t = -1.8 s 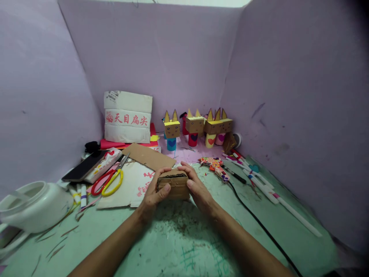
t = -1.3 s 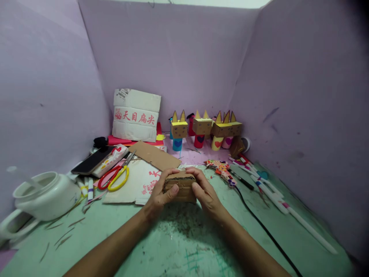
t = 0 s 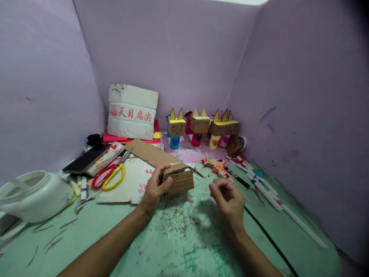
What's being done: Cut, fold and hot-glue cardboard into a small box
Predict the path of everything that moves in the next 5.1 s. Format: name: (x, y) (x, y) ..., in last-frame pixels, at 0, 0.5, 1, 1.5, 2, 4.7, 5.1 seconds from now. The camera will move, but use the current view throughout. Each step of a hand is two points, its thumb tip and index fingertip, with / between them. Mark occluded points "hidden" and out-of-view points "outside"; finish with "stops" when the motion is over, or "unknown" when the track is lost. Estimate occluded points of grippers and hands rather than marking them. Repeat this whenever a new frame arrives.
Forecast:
brown cardboard strip with red-printed back: (181, 183) (185, 191) (188, 201) (190, 204) (190, 204) (196, 180) (204, 173)
brown cardboard strip with plain white back: (175, 168) (173, 170) (164, 164) (141, 156) (140, 167) stops
scissors with red and yellow handles: (114, 172) (114, 172) (114, 172) (114, 172) (114, 172) (122, 167) (175, 185)
left hand: (171, 177)/(170, 167) (172, 180)/(166, 166) (154, 163)/(151, 161) (142, 161)/(129, 151) (167, 177)/(169, 172) (135, 160)/(131, 153) (171, 189)/(179, 167)
right hand: (208, 183)/(211, 188) (198, 202)/(198, 200) (203, 217)/(196, 216) (211, 203)/(207, 204) (209, 209)/(203, 209) (207, 165)/(206, 158) (203, 169)/(201, 165)

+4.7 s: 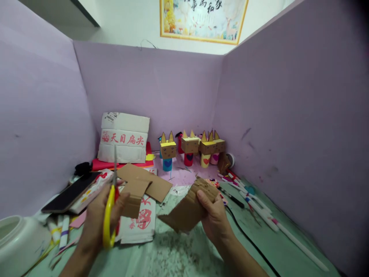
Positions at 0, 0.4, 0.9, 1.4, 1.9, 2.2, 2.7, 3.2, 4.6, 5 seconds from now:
brown cardboard strip with red-printed back: (189, 208) (197, 199) (193, 205) (193, 205) (189, 201) (185, 200) (178, 227) (175, 230) (191, 211) (194, 200)
scissors with red and yellow handles: (112, 202) (168, 216) (168, 216) (168, 219) (110, 197) (105, 202) (98, 210) (139, 215) (146, 223) (149, 220)
left hand: (126, 191)/(122, 183) (165, 221)/(172, 194) (159, 224)/(168, 193) (160, 226)/(169, 199) (114, 195)/(110, 188) (104, 202)/(100, 198) (103, 207)/(99, 202) (154, 202)/(145, 198) (165, 211)/(161, 210) (167, 216)/(158, 203)
right hand: (198, 191)/(197, 183) (194, 196)/(193, 191) (186, 204)/(184, 200) (186, 206)/(184, 201) (195, 197)/(191, 189) (193, 207)/(194, 201) (191, 271)/(180, 259) outside/(173, 275) unknown

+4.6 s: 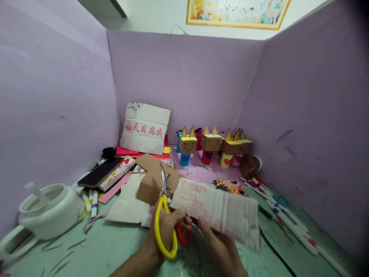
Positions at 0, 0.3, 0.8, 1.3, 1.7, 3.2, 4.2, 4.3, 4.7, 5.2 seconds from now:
brown cardboard strip with red-printed back: (214, 210) (218, 200) (237, 206) (262, 214) (262, 216) (257, 209) (244, 205) (235, 204) (222, 245) (193, 257)
scissors with red and yellow handles: (167, 212) (170, 210) (176, 207) (183, 213) (183, 212) (184, 213) (170, 207) (170, 208) (163, 202) (165, 201)
left hand: (188, 204)/(181, 202) (189, 209)/(179, 195) (178, 208)/(180, 195) (175, 228)/(183, 194) (175, 224)/(182, 194) (181, 227)/(191, 199) (183, 209)/(182, 202) (191, 213)/(182, 200) (177, 215)/(179, 193) (182, 196)/(178, 194)

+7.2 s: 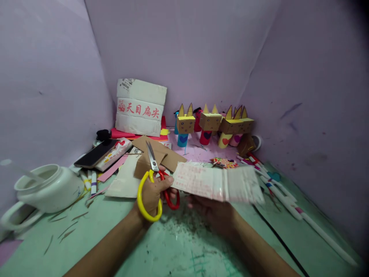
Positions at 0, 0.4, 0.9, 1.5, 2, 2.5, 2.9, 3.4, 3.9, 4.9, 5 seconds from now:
brown cardboard strip with red-printed back: (218, 183) (206, 171) (193, 159) (211, 177) (238, 175) stops
scissors with red and yellow handles: (156, 182) (164, 187) (159, 183) (171, 190) (178, 192) (180, 194) (181, 193) (180, 194) stops
left hand: (178, 178)/(165, 170) (187, 187)/(172, 177) (181, 178)/(164, 171) (188, 182)/(184, 184) (172, 202)/(185, 176) (169, 209)/(185, 179) (170, 209)/(187, 179) (169, 210)/(186, 180) (167, 203)/(185, 181) (167, 196)/(182, 181) (167, 194)/(182, 181)
right hand: (182, 190)/(184, 179) (200, 180)/(199, 193) (197, 188)/(191, 183) (204, 185)/(203, 176) (224, 181)/(226, 162) (222, 183)/(224, 171) (220, 184)/(224, 176) (220, 185)/(225, 168) (219, 186)/(223, 168) (217, 187)/(221, 165) (215, 188)/(218, 166)

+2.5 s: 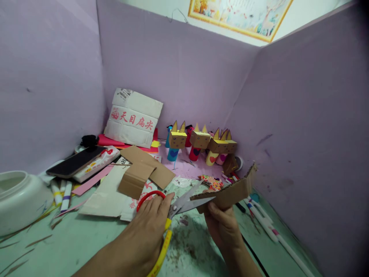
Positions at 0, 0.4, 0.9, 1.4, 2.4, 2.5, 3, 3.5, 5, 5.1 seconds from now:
brown cardboard strip with red-printed back: (227, 196) (227, 196) (226, 196) (226, 197) (227, 196) (226, 196) (222, 195) (220, 192) (195, 253) (194, 255)
scissors with red and yellow handles: (168, 213) (169, 213) (168, 213) (167, 214) (166, 214) (165, 213) (165, 215) (166, 214) (108, 181) (109, 181)
left hand: (154, 231)/(174, 196) (155, 231)/(176, 197) (154, 232)/(175, 198) (152, 223)/(173, 198) (152, 215)/(170, 198) (153, 213)/(170, 198) (151, 218)/(169, 200) (156, 220)/(171, 205) (111, 181)/(107, 175) (111, 182)/(106, 176)
right hand: (210, 203)/(212, 190) (208, 204)/(212, 196) (208, 205)/(213, 187) (208, 206)/(212, 187) (205, 207)/(209, 184) (203, 208)/(207, 184) (202, 205)/(208, 180) (202, 201)/(210, 181) (193, 213)/(185, 219) (194, 217)/(184, 222)

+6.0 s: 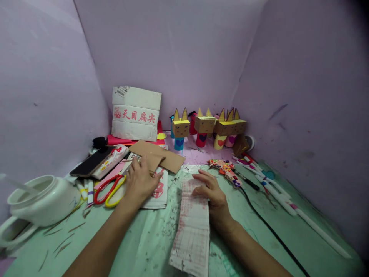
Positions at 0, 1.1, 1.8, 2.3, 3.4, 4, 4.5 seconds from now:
brown cardboard strip with red-printed back: (193, 225) (206, 220) stops
brown cardboard strip with plain white back: (150, 164) (185, 197) (203, 206) (202, 207) (202, 199) stops
left hand: (158, 170)/(145, 155) (186, 193)/(184, 192) (186, 228)/(208, 216) (195, 221)/(207, 212) (193, 213)/(190, 222) (198, 206)/(188, 216) (192, 196)/(189, 211)
right hand: (191, 198)/(191, 198) (209, 178)/(210, 172) (207, 197)/(204, 188) (223, 225)/(206, 216) (204, 205)/(200, 172) (210, 201)/(205, 195) (208, 199)/(207, 201)

